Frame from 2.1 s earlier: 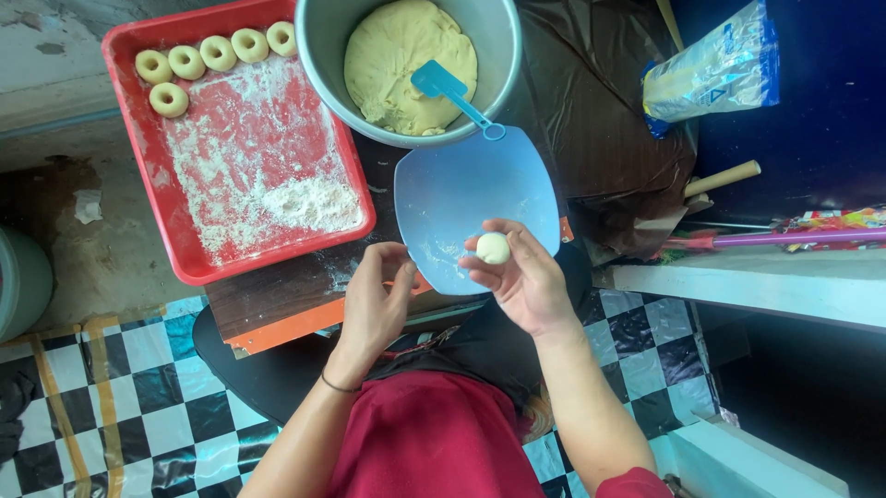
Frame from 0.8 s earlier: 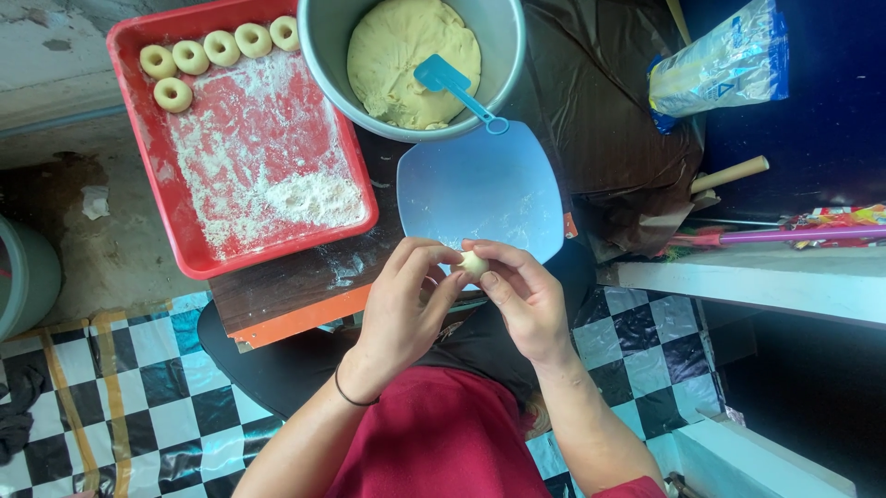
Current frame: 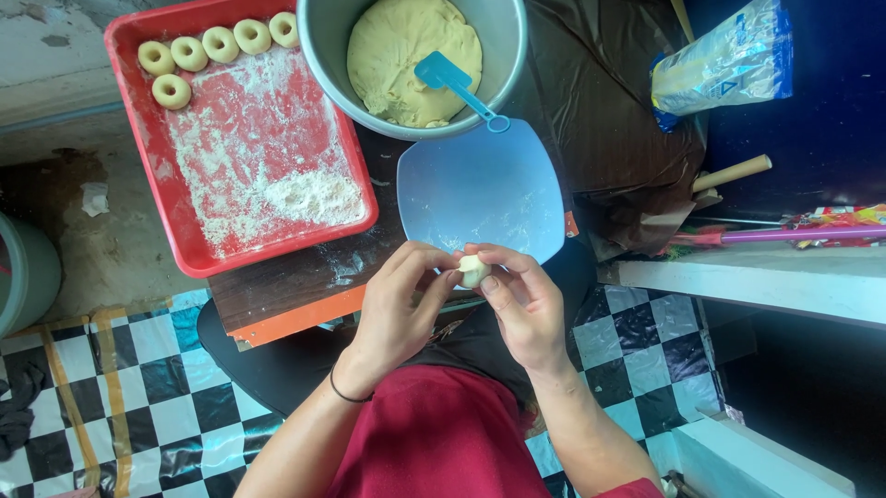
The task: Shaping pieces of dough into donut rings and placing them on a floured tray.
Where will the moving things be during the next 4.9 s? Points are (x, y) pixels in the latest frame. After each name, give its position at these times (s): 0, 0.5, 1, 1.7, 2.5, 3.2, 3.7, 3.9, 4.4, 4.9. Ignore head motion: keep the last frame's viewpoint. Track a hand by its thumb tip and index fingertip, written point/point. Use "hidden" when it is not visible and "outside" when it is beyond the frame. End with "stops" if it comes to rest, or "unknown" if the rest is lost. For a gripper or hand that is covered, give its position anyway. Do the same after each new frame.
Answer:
small pale dough ball: (473, 271) (473, 270) (474, 272) (448, 262) (465, 285) (456, 276) (451, 270) (451, 275) (461, 285) (459, 291)
left hand: (459, 271)/(459, 265) (452, 270)/(453, 267) (454, 268)/(456, 264) (466, 284)/(459, 238) (480, 312)/(471, 258) (434, 264)/(467, 243) (438, 270)/(455, 241) (445, 272)/(457, 244) (463, 299)/(475, 256) (473, 312)/(474, 269)
right hand: (483, 281)/(479, 254) (485, 282)/(485, 251) (482, 283)/(485, 253) (473, 284)/(469, 270) (504, 276)/(475, 263) (473, 285)/(471, 268) (471, 282)/(466, 274) (470, 285)/(465, 277) (473, 287)/(472, 282) (475, 289)/(474, 287)

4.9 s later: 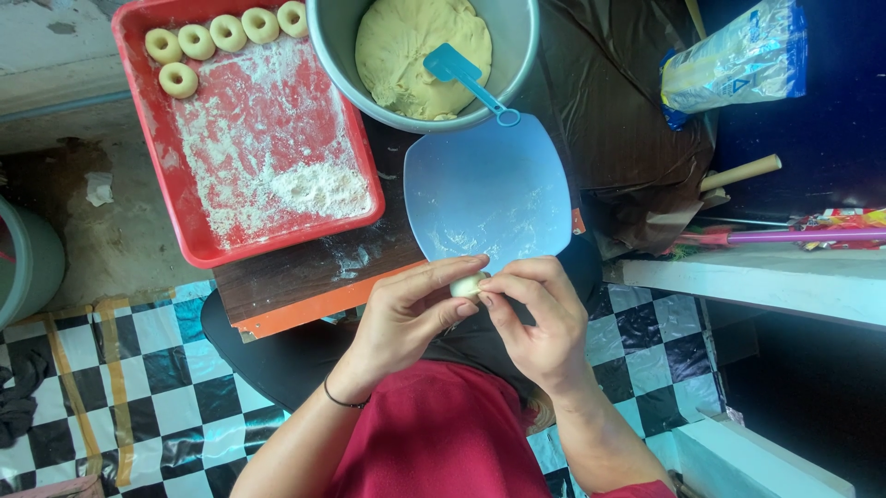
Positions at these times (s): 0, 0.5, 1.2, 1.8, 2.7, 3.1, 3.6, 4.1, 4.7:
small pale dough ball: (467, 286) (465, 294) (464, 291) (461, 294) (448, 286) hidden hidden hidden hidden
left hand: (480, 308)/(482, 265) (479, 315)/(482, 273) (466, 307)/(469, 261) (472, 317)/(474, 273) (433, 239)/(475, 230) (391, 242)/(470, 217) (408, 273)/(431, 201) (384, 226)/(447, 196) (386, 226)/(459, 198)
right hand: (483, 285)/(481, 282) (477, 291)/(475, 290) (489, 296)/(472, 291) (485, 293)/(464, 292) (417, 293)/(425, 208) (356, 399)/(342, 264) (390, 316)/(392, 210) (371, 372)/(367, 280) (381, 372)/(379, 288)

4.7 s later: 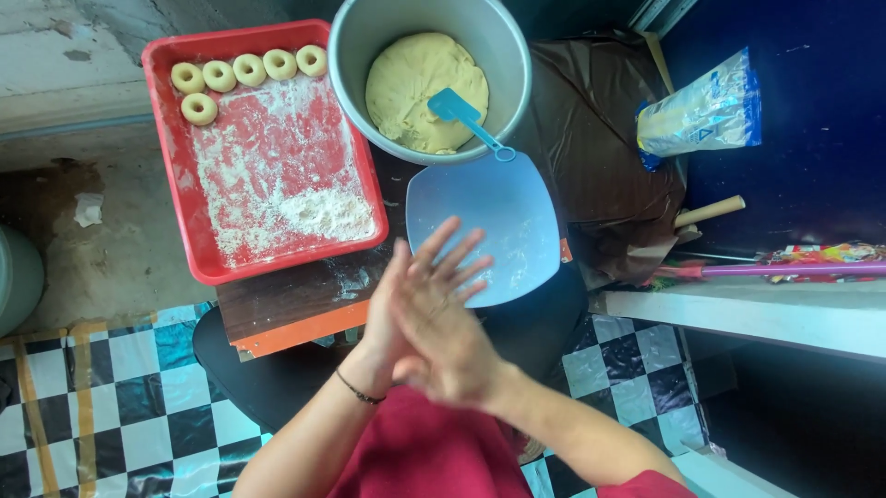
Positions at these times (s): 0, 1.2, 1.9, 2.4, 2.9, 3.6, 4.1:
left hand: (391, 240)/(456, 219) (417, 255)/(479, 238) (463, 270)/(483, 236) (445, 266)/(479, 242) (448, 292)/(476, 258) (464, 307)/(477, 255) (475, 315)/(485, 261)
right hand: (386, 375)/(387, 295) (459, 299)/(463, 271) (488, 274)/(471, 187) (469, 294)/(477, 265) (475, 299)/(476, 294) (478, 302)/(479, 290) (479, 292)/(474, 290)

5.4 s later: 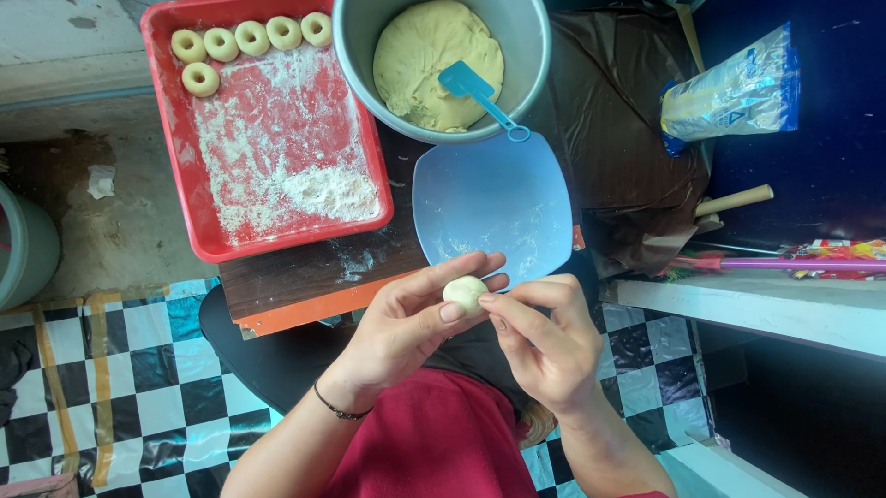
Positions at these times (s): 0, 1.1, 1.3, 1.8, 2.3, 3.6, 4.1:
small pale dough ball: (465, 295) (467, 304) (464, 293) (448, 282) hidden hidden hidden
left hand: (462, 308)/(480, 253) (478, 327)/(494, 268) (461, 305)/(478, 251) (429, 269)/(451, 228) (396, 324)/(465, 221) (399, 251)/(460, 221) (403, 231)/(468, 218)
right hand: (496, 306)/(480, 298) (487, 295)/(467, 299) (505, 293)/(495, 271) (483, 295)/(481, 263) (383, 338)/(387, 243) (391, 385)/(381, 306) (379, 435)/(369, 332)

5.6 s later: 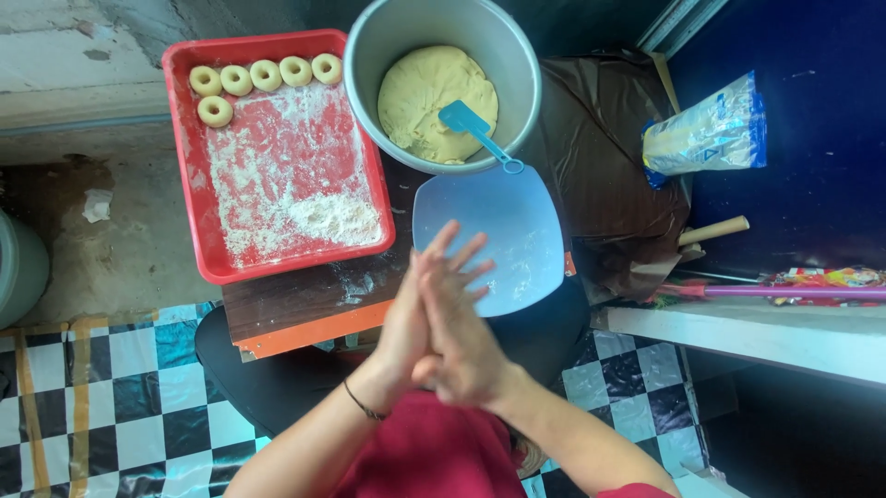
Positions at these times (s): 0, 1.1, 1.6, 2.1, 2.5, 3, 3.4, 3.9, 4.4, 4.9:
small pale dough ball: hidden (456, 325) (465, 329) (480, 317) (472, 337) (487, 318) (477, 329) (482, 326) (476, 318) (478, 319)
left hand: (413, 253)/(458, 222) (440, 253)/(461, 216) (484, 253)/(509, 270) (481, 305)/(491, 238) (490, 296)/(505, 257) (473, 280)/(492, 247) (482, 277)/(496, 236) (474, 283)/(491, 241) (470, 268)/(479, 220) (474, 260)/(480, 213)
right hand: (419, 371)/(419, 276) (479, 373)/(474, 245) (486, 359)/(498, 226) (453, 388)/(471, 261) (481, 375)/(488, 257) (521, 332)/(524, 213) (494, 382)/(513, 251) (509, 363)/(531, 233) (498, 363)/(505, 239) (518, 381)/(523, 247)

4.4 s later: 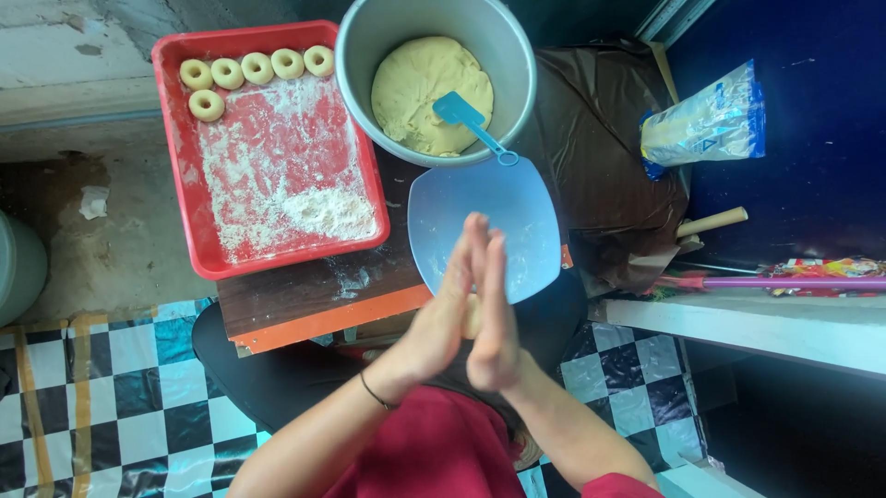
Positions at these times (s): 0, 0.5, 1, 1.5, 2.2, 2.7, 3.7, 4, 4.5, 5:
small pale dough ball: (471, 315) (472, 317) (496, 319) (476, 328) (480, 311) (472, 316) hidden hidden (464, 329) (453, 330)
left hand: (464, 265)/(474, 215) (468, 257)/(475, 208) (491, 282)/(507, 230) (478, 263)/(492, 211) (478, 263)/(488, 228) (473, 256)/(485, 214) (446, 338)/(499, 258) (449, 308)/(489, 237) (493, 314)/(496, 244) (426, 320)/(473, 245)
right hand: (492, 361)/(499, 235) (512, 380)/(517, 243) (554, 345)/(570, 210) (491, 377)/(508, 253) (509, 323)/(524, 206) (487, 357)/(499, 237) (430, 377)/(450, 274) (426, 362)/(442, 268) (452, 372)/(467, 257) (420, 352)/(424, 245)

